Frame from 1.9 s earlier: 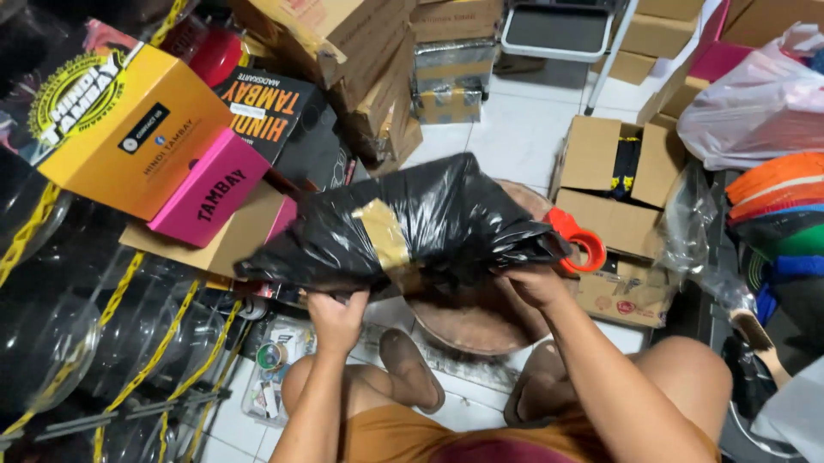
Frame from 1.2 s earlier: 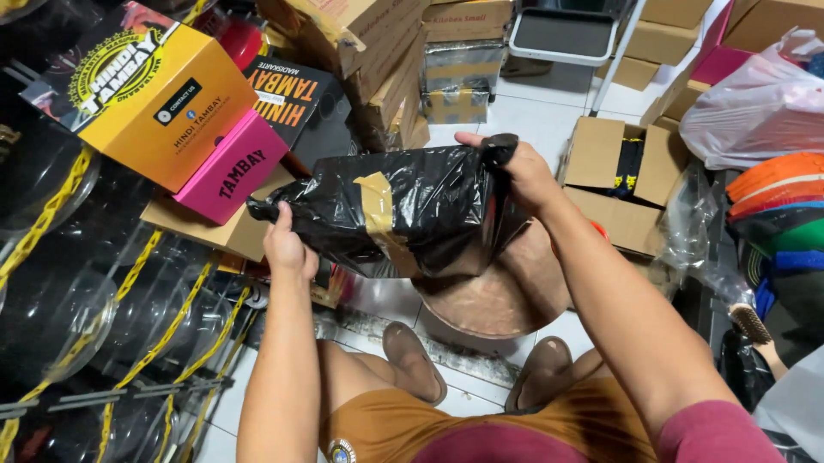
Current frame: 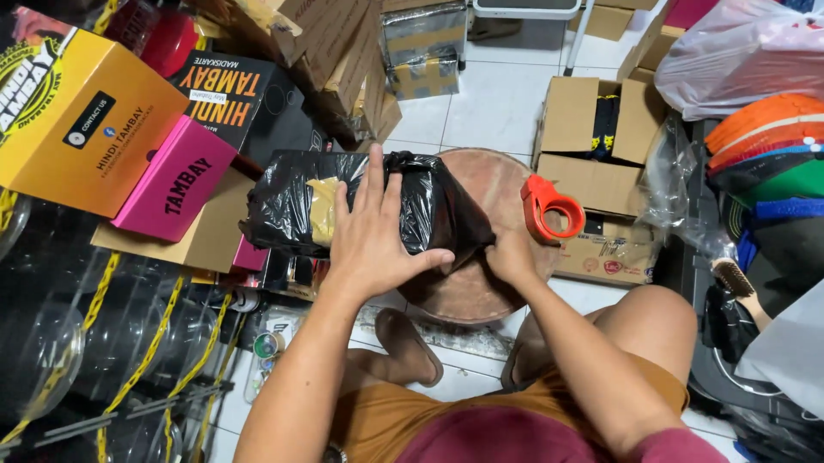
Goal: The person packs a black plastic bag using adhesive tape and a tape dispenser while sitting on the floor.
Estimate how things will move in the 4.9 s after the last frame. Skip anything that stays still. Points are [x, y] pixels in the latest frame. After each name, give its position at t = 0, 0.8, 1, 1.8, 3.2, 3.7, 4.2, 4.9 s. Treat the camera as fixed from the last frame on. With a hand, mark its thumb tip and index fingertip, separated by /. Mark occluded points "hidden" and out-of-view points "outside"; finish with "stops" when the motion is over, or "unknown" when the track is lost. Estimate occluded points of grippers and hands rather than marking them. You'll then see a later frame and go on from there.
black plastic-wrapped package: [364, 206] [352, 209] [388, 212] [375, 243] [387, 252] [387, 252] [398, 223] [503, 248]
red-orange tape dispenser with brown tape: [551, 211] [551, 211] [551, 211] [549, 208] [496, 250] [610, 338] [548, 332] [539, 246]
left hand: [453, 260]/[398, 177] [384, 250]/[406, 163] [363, 264]/[374, 147] [427, 210]/[439, 199] [438, 200]/[436, 209] [349, 179]/[351, 184] [461, 324]/[485, 266] [404, 276]/[451, 190]
right hand: [484, 249]/[484, 236] [418, 272]/[430, 216] [445, 288]/[471, 214] [524, 236]/[534, 230] [527, 290]/[518, 274] [623, 359]/[633, 370] [556, 349]/[572, 356] [553, 259]/[583, 266]

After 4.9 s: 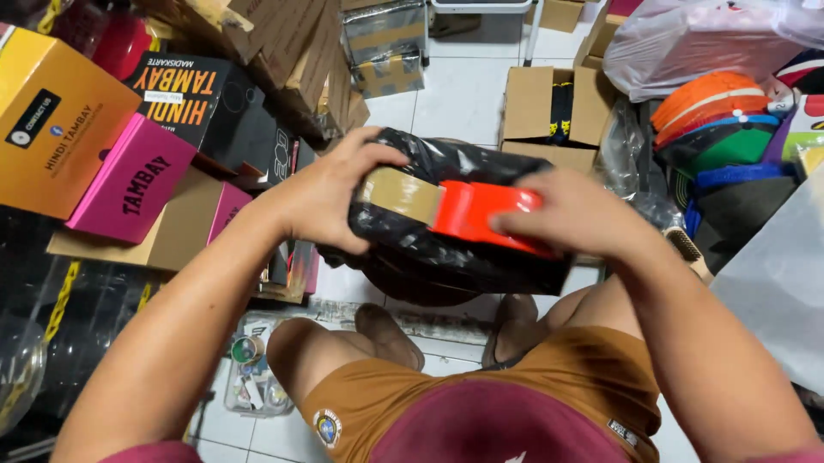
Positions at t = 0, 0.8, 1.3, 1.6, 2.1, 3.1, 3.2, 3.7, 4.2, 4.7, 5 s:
black plastic-wrapped package: [453, 216] [426, 222] [411, 220] [402, 209] [378, 200] [365, 194] [361, 191] [439, 202] [420, 230] [438, 226] [461, 219]
red-orange tape dispenser with brown tape: [489, 215] [572, 194] [541, 234] [546, 219] [388, 155] [492, 194] [479, 194] [458, 156] [354, 199] [555, 202] [560, 203]
left hand: [362, 251]/[401, 165] [348, 269]/[370, 178] [466, 282]/[478, 154] [466, 251]/[511, 167] [296, 232]/[308, 137] [342, 250]/[330, 147] [344, 252]/[329, 146] [385, 243]/[407, 99] [333, 265]/[327, 181] [341, 262]/[334, 188] [408, 284]/[406, 168]
right hand: [502, 226]/[531, 231] [580, 202]/[612, 202] [550, 240]/[564, 241] [556, 223]/[559, 226] [360, 141]/[405, 146] [503, 202]/[503, 198] [492, 205]/[491, 199] [469, 166]/[488, 170] [316, 197]/[356, 183] [546, 204]/[585, 209] [555, 209]/[601, 209]

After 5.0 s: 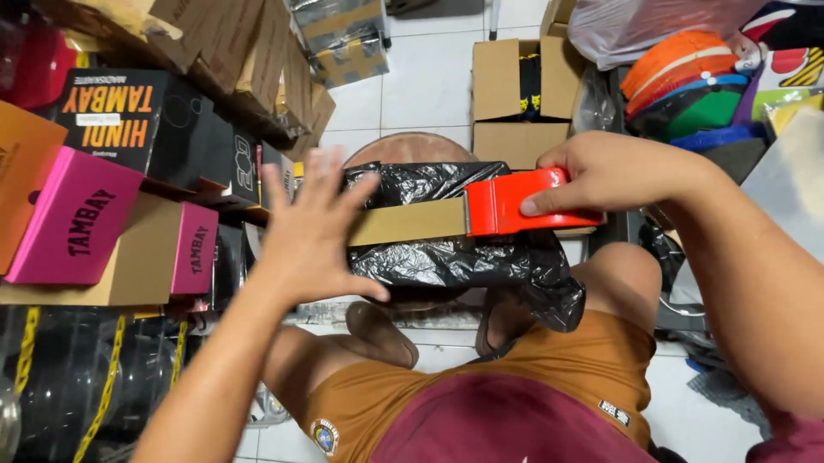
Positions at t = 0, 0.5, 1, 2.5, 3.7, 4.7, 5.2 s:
black plastic-wrapped package: [431, 229] [439, 227] [408, 229] [347, 224] [343, 223] [342, 204] [339, 209]
red-orange tape dispenser with brown tape: [530, 203] [586, 199] [597, 187] [482, 250] [495, 245] [485, 221] [507, 222]
left hand: [384, 302]/[368, 181] [390, 280]/[396, 179] [549, 283]/[550, 252] [437, 274]/[435, 202] [398, 249]/[434, 188] [355, 265]/[338, 165] [366, 272]/[329, 169]
right hand: [525, 213]/[572, 209] [591, 206]/[629, 200] [589, 188]/[632, 192] [489, 259]/[494, 257] [494, 250]/[512, 249] [495, 228]/[529, 227] [503, 234]/[534, 221]

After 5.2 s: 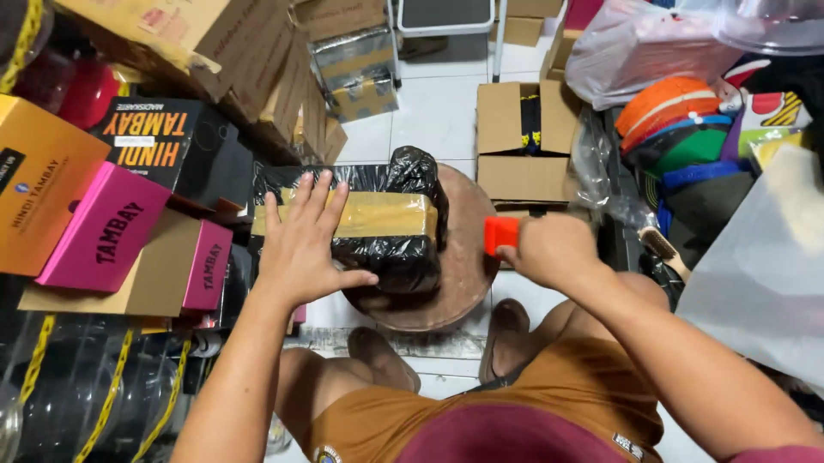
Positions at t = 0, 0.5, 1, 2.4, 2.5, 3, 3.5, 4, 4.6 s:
black plastic-wrapped package: [350, 221] [334, 224] [377, 215] [354, 226] [351, 228] [348, 227] [365, 210] [370, 201] [397, 222]
red-orange tape dispenser with brown tape: [507, 237] [503, 225] [527, 216] [529, 125] [528, 120] stops
left hand: [374, 280]/[343, 183] [431, 241]/[433, 214] [367, 189]/[323, 147] [331, 216]/[284, 169] [329, 222]/[281, 174] [327, 227]/[280, 175] [345, 178]/[276, 144] [310, 264]/[274, 245] [370, 286]/[342, 270]
right hand: [504, 249]/[533, 238] [505, 255]/[514, 243] [540, 241]/[530, 226] [549, 137]/[541, 135] [543, 138]/[535, 124] [539, 142]/[538, 108] [423, 200]/[427, 144] [460, 277]/[470, 204] [458, 293]/[466, 238]

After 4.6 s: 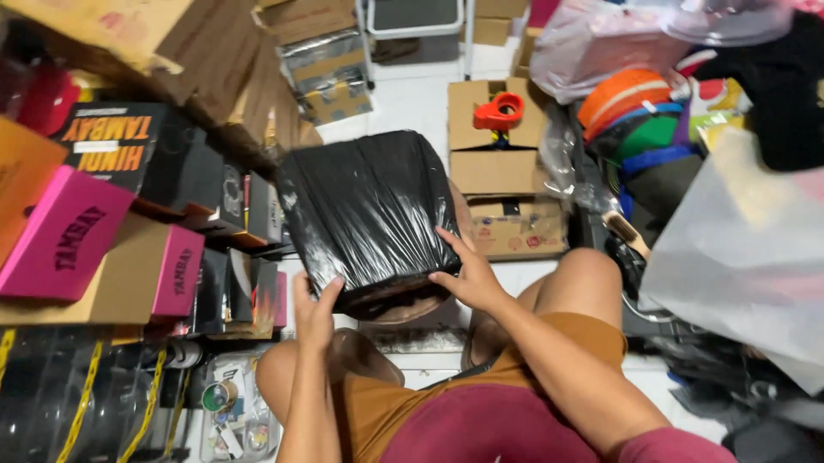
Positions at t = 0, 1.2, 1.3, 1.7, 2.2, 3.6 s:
black plastic-wrapped package: [369, 216] [359, 230] [365, 227] [365, 224] [365, 225] [382, 222]
left hand: [344, 279]/[317, 266] [343, 275]/[300, 266] [347, 272]/[303, 263] [346, 270]/[305, 263] [346, 269]/[308, 263] [423, 256]/[391, 217]
right hand: [432, 283]/[437, 229] [414, 270]/[433, 234] [423, 268]/[441, 234] [429, 264]/[443, 232] [429, 266]/[444, 233] [421, 265]/[438, 225]

